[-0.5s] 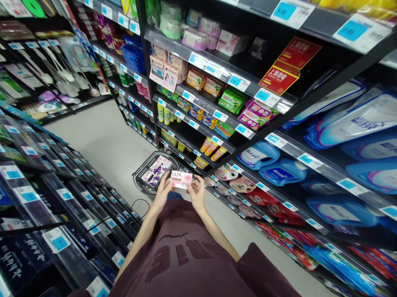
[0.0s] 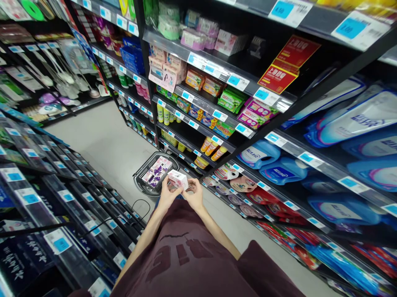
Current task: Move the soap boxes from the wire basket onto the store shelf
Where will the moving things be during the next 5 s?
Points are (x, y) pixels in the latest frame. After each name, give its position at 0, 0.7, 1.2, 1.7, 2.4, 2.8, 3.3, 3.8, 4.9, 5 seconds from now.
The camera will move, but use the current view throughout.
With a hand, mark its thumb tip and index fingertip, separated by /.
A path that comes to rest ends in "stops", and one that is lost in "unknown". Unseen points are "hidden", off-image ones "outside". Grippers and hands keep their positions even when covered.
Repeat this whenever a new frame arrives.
white and pink LUX soap box: (178, 180) (172, 182) (170, 184) (171, 184) (171, 184) (170, 183) (173, 181) (193, 181) (192, 186) (191, 187)
left hand: (182, 187)/(172, 174) (162, 181)/(175, 178) (161, 181)/(175, 179) (161, 181)/(175, 179) (160, 180)/(174, 178) (160, 180)/(174, 178) (167, 182)/(176, 177) (187, 194)/(182, 176) stops
right hand: (181, 189)/(186, 181) (175, 197)/(185, 175) (177, 194)/(185, 176) (177, 194)/(186, 176) (177, 193)/(186, 175) (177, 193)/(183, 176) (181, 188)/(185, 172) (204, 176)/(189, 171) (207, 183)/(186, 173) (205, 184)/(185, 173)

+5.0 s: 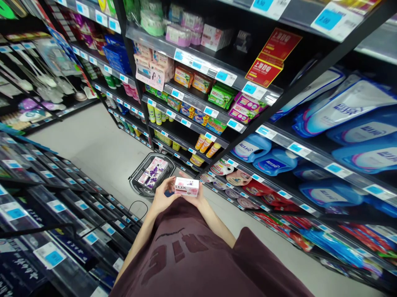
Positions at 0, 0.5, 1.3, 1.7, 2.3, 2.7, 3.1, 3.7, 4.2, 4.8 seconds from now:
white and pink LUX soap box: (187, 186) (186, 190) (185, 184) (184, 182) (183, 184) (181, 183) (181, 183) (178, 185) (178, 185) (180, 182)
left hand: (180, 193)/(175, 177) (179, 191)/(177, 183) (179, 191)/(175, 174) (175, 190)/(177, 177) (176, 193)/(176, 178) (175, 192)/(174, 177) (173, 191)/(169, 175) (167, 185)/(168, 178) (167, 184)/(169, 179) (173, 191)/(170, 177)
right hand: (200, 182)/(180, 173) (199, 183)/(181, 173) (195, 175)/(181, 172) (192, 173)/(179, 174) (190, 173)/(177, 176) (189, 174)/(175, 177) (189, 174)/(173, 179) (189, 174)/(169, 183) (187, 174)/(170, 183) (188, 174)/(174, 179)

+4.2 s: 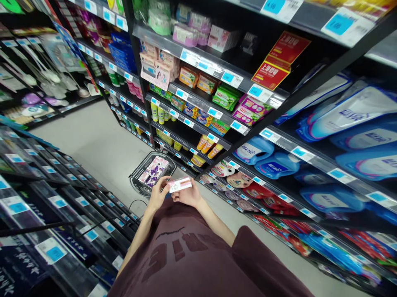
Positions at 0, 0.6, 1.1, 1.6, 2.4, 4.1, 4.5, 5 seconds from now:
white and pink LUX soap box: (180, 185) (182, 182) (178, 184) (180, 167) (220, 38) (212, 35) (214, 40) (214, 40)
left hand: (169, 184)/(171, 178) (175, 190)/(172, 177) (171, 192)/(172, 179) (172, 183)/(169, 169) unknown
right hand: (189, 174)/(172, 183) (190, 174)/(177, 178) (189, 181)/(183, 178) (214, 143)/(205, 146) (225, 40)/(230, 31) (210, 31)/(220, 24) (181, 85)/(182, 84) (181, 165)/(179, 164)

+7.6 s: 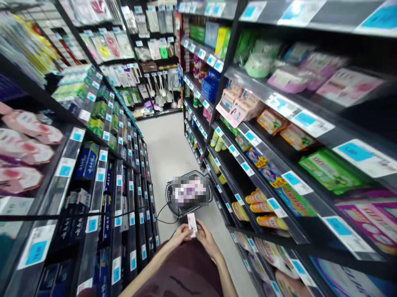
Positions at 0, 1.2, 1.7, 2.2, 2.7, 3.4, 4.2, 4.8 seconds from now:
white and pink LUX soap box: (192, 224) (194, 243) (197, 246) (200, 251) (200, 255) (201, 260) (199, 253) (196, 250)
right hand: (196, 232)/(195, 220) (203, 264)/(199, 238) (211, 261)/(202, 245) (213, 263)/(204, 249) (213, 266)/(206, 254) (215, 272)/(207, 261) (211, 266)/(204, 255) (207, 260)/(201, 253)

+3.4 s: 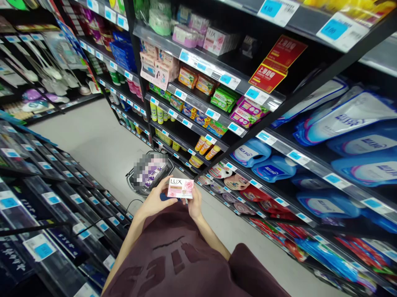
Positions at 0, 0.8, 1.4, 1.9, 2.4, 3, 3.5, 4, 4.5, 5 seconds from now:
white and pink LUX soap box: (181, 188) (178, 187) (174, 186) (173, 187) (171, 186) (168, 188) (168, 184) stops
left hand: (176, 197)/(173, 175) (172, 195)/(169, 174) (171, 191)/(171, 175) (170, 192)/(169, 178) (165, 190)/(166, 176) (173, 196)/(171, 176) (170, 194)/(163, 173) stops
right hand: (191, 187)/(185, 188) (188, 186)/(182, 187) (184, 186)/(180, 187) (186, 184)/(179, 188) (181, 185)/(170, 191) (175, 189)/(174, 190) (178, 189)/(180, 186) (178, 189)/(181, 184) stops

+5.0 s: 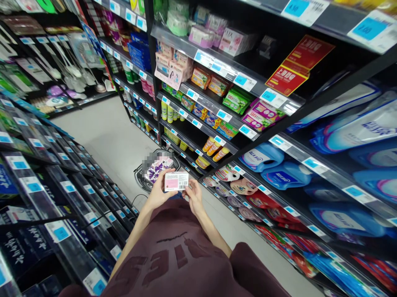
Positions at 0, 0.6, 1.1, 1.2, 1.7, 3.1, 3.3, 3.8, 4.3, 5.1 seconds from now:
white and pink LUX soap box: (176, 181) (175, 181) (174, 180) (174, 181) (174, 180) (185, 179) (185, 179) (187, 178) (185, 178) (183, 181)
left hand: (179, 191)/(173, 170) (177, 190)/(172, 170) (176, 190)/(170, 170) (176, 190)/(169, 170) (176, 189)/(168, 169) (179, 188)/(174, 171) (178, 188)/(174, 172) (176, 188)/(178, 189) (173, 187)/(176, 191) (175, 190)/(165, 180)
right hand: (186, 187)/(188, 182) (184, 186)/(186, 181) (183, 185)/(185, 181) (183, 185)/(185, 181) (182, 185)/(183, 180) (196, 178)/(182, 178) (196, 177)/(182, 177) (193, 176)/(183, 173) (192, 175)/(182, 170) (194, 177)/(174, 180)

